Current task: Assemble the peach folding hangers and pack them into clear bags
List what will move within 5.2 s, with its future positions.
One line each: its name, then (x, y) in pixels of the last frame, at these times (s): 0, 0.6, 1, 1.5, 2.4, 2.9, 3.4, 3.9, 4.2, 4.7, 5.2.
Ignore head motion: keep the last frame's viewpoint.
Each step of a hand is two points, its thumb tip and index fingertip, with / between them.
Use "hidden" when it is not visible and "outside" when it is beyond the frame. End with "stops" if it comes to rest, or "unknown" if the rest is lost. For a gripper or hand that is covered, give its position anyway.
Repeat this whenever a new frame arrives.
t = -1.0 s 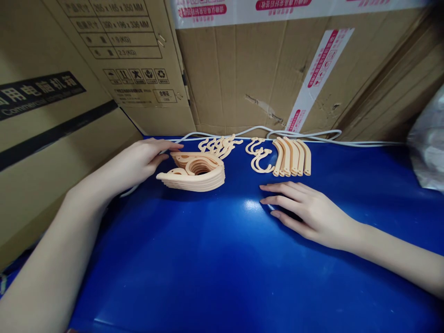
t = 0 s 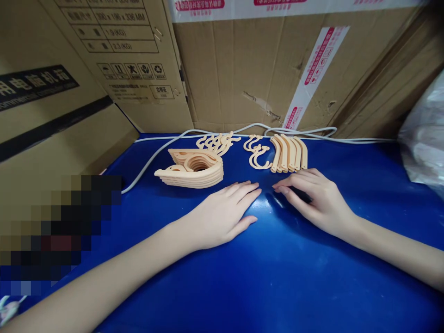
left hand: (258, 220)/(261, 192) (188, 168)/(180, 141) (166, 180)/(163, 164) (167, 176)/(164, 170) (177, 179)/(170, 173) (176, 184)/(169, 172) (210, 163)/(212, 141) (261, 230)/(260, 194) (260, 230)/(261, 195) (259, 229)/(261, 197) (269, 232)/(267, 192)
right hand: (283, 189)/(275, 191) (280, 192)/(275, 196) (279, 195)/(272, 198) (280, 198)/(270, 200) (279, 199)/(270, 200) (279, 199)/(271, 200) (279, 196)/(272, 199) (287, 185)/(280, 186) (296, 152)/(300, 145) (281, 147)/(293, 138) (298, 223)/(301, 223)

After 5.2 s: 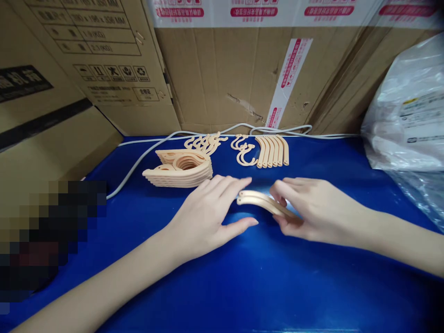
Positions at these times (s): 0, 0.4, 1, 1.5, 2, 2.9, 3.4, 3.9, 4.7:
peach hanger arm: (269, 206) (271, 227) (270, 227) (270, 227) (269, 229) (275, 234) stops
peach hanger arm: (269, 199) (272, 218) (270, 218) (270, 219) (270, 221) (274, 224) (275, 215) stops
peach hanger hook: (243, 156) (243, 156) (243, 156) (243, 156) (244, 156) (244, 154) (252, 166) (252, 194) (260, 165)
small peach S-shaped clip: hidden hidden hidden (224, 157) (225, 159) (243, 182) (240, 177) stops
left hand: (256, 219)/(253, 184) (243, 221)/(241, 217) (245, 225)/(243, 217) (245, 225)/(244, 216) (244, 226)/(243, 217) (256, 222)/(253, 209) (250, 186)/(249, 195) (254, 180)/(252, 206) (256, 228)/(252, 227)
right hand: (281, 210)/(283, 209) (262, 195)/(261, 181) (195, 154)/(189, 156) (224, 147)/(217, 145) (234, 161)/(235, 160) (249, 163)/(250, 163) (258, 183)/(259, 183) (260, 190)/(261, 191) (252, 181)/(257, 184)

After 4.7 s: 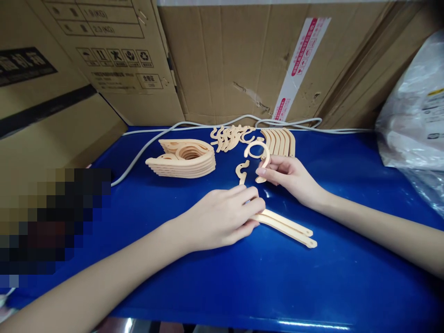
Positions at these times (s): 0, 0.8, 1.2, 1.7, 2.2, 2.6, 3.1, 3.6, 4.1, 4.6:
peach hanger arm: (277, 226) (279, 218) (273, 196) (237, 194) (238, 208) (237, 199) (228, 186) (230, 188) (232, 188) (234, 191)
left hand: (257, 220)/(253, 219) (261, 214)/(258, 208) (258, 184)/(253, 183) (256, 201)/(237, 201) (250, 207)/(244, 202) (244, 204)/(242, 198) (244, 182)/(240, 184) (246, 186)/(248, 179) (247, 188)/(247, 181) (249, 192)/(252, 180)
right hand: (255, 173)/(260, 176) (258, 164)/(263, 176) (259, 164)/(266, 178) (258, 164)/(266, 178) (257, 168)/(261, 176) (259, 166)/(262, 177) (263, 164)/(264, 165) (261, 169)/(266, 155) (262, 168)/(257, 143) (261, 170)/(257, 144)

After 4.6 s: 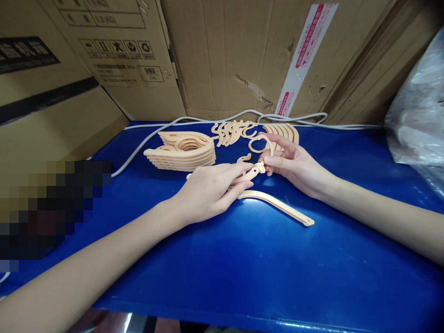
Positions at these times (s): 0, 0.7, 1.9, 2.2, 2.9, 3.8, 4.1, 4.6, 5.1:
left hand: (249, 184)/(253, 172) (249, 186)/(262, 164) (247, 184)/(253, 172) (246, 186)/(252, 173) (252, 187)/(261, 170) (248, 186)/(257, 171) (246, 185)/(253, 173) stops
right hand: (262, 161)/(259, 136) (263, 166)/(255, 139) (258, 169)/(254, 142) (259, 169)/(253, 143) (263, 167)/(254, 141) (261, 166)/(258, 143) (259, 169)/(256, 144) (258, 170)/(254, 144) (259, 167)/(251, 142)

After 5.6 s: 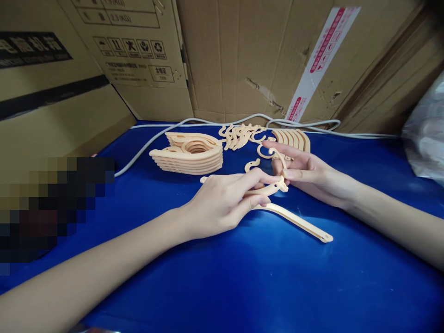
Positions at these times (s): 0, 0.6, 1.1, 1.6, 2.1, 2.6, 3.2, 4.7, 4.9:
peach hanger arm: (250, 192) (248, 192) (250, 193) (250, 194) (255, 193) (252, 192) (252, 195) (254, 199) (257, 200)
left hand: (267, 198)/(277, 184) (262, 196)/(273, 184) (264, 199)/(269, 185) (263, 199)/(270, 188) (265, 196)/(280, 182) (267, 198)/(282, 179) (267, 204)/(281, 186) (265, 204)/(273, 190) (268, 207)/(275, 192)
right hand: (280, 173)/(263, 144) (276, 176)/(263, 145) (275, 177)/(262, 148) (274, 178)/(258, 150) (282, 177)/(262, 148) (283, 173)/(265, 146) (279, 176)/(260, 148) (275, 179)/(261, 150) (275, 181)/(260, 153)

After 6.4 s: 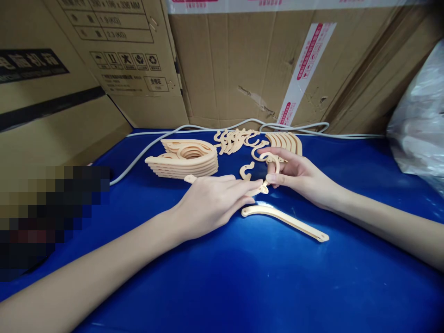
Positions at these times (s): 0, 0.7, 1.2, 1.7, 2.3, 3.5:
peach hanger arm: (246, 193) (224, 195) (222, 208) (214, 223) (213, 218) (216, 219)
peach hanger arm: (287, 218) (287, 218) (283, 210) (286, 187) stops
peach hanger hook: (275, 166) (276, 162) (260, 161) (252, 170) (250, 171) (252, 167)
left hand: (252, 199)/(260, 184) (254, 190)/(250, 196) (256, 191)/(252, 200) (256, 197)/(254, 196) (253, 188)/(253, 193) (254, 194)/(250, 194)
right hand: (266, 179)/(257, 153) (267, 190)/(255, 157) (258, 222)/(260, 209) (269, 199)/(265, 206) (256, 201)/(258, 200) (257, 203)/(262, 199)

